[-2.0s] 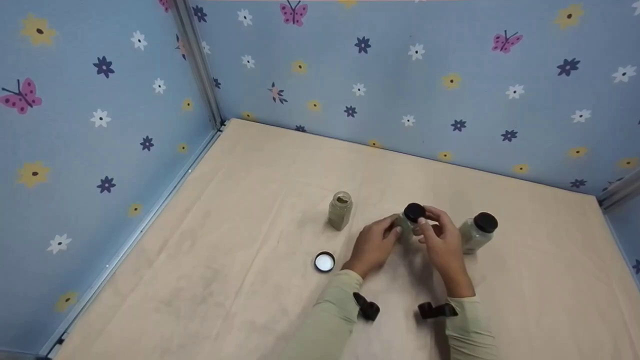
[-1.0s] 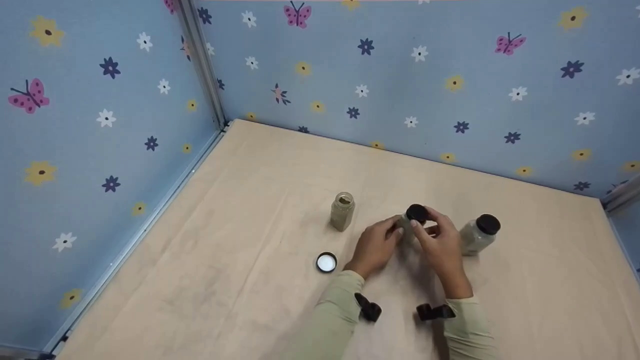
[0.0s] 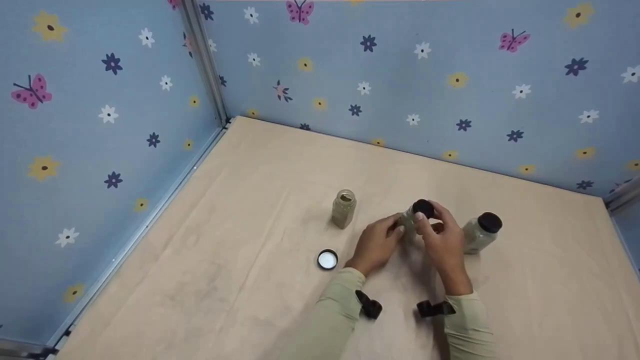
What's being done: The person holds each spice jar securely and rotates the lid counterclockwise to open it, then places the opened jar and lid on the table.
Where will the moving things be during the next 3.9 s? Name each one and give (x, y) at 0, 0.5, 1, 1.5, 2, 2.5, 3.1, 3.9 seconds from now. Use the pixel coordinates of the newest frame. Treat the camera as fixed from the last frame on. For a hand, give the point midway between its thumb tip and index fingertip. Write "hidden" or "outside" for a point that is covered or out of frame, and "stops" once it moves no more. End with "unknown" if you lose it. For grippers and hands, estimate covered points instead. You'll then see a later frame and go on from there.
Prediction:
black spice jar lid: (423, 209) (438, 217) (439, 233) (429, 247) (422, 253) (419, 256) stops
right hand: (415, 203) (429, 211) (430, 227) (419, 240) (410, 245) (409, 251) stops

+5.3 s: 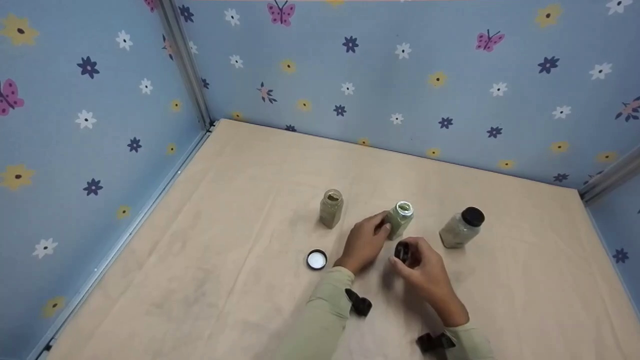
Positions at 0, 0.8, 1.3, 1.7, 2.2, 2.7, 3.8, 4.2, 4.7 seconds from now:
black spice jar lid: (402, 252) (396, 259) (388, 267) (390, 271) (388, 273) (388, 274) (382, 276) stops
right hand: (389, 247) (381, 253) (375, 263) (374, 266) (375, 269) (375, 270) (381, 258) (420, 244) (450, 241)

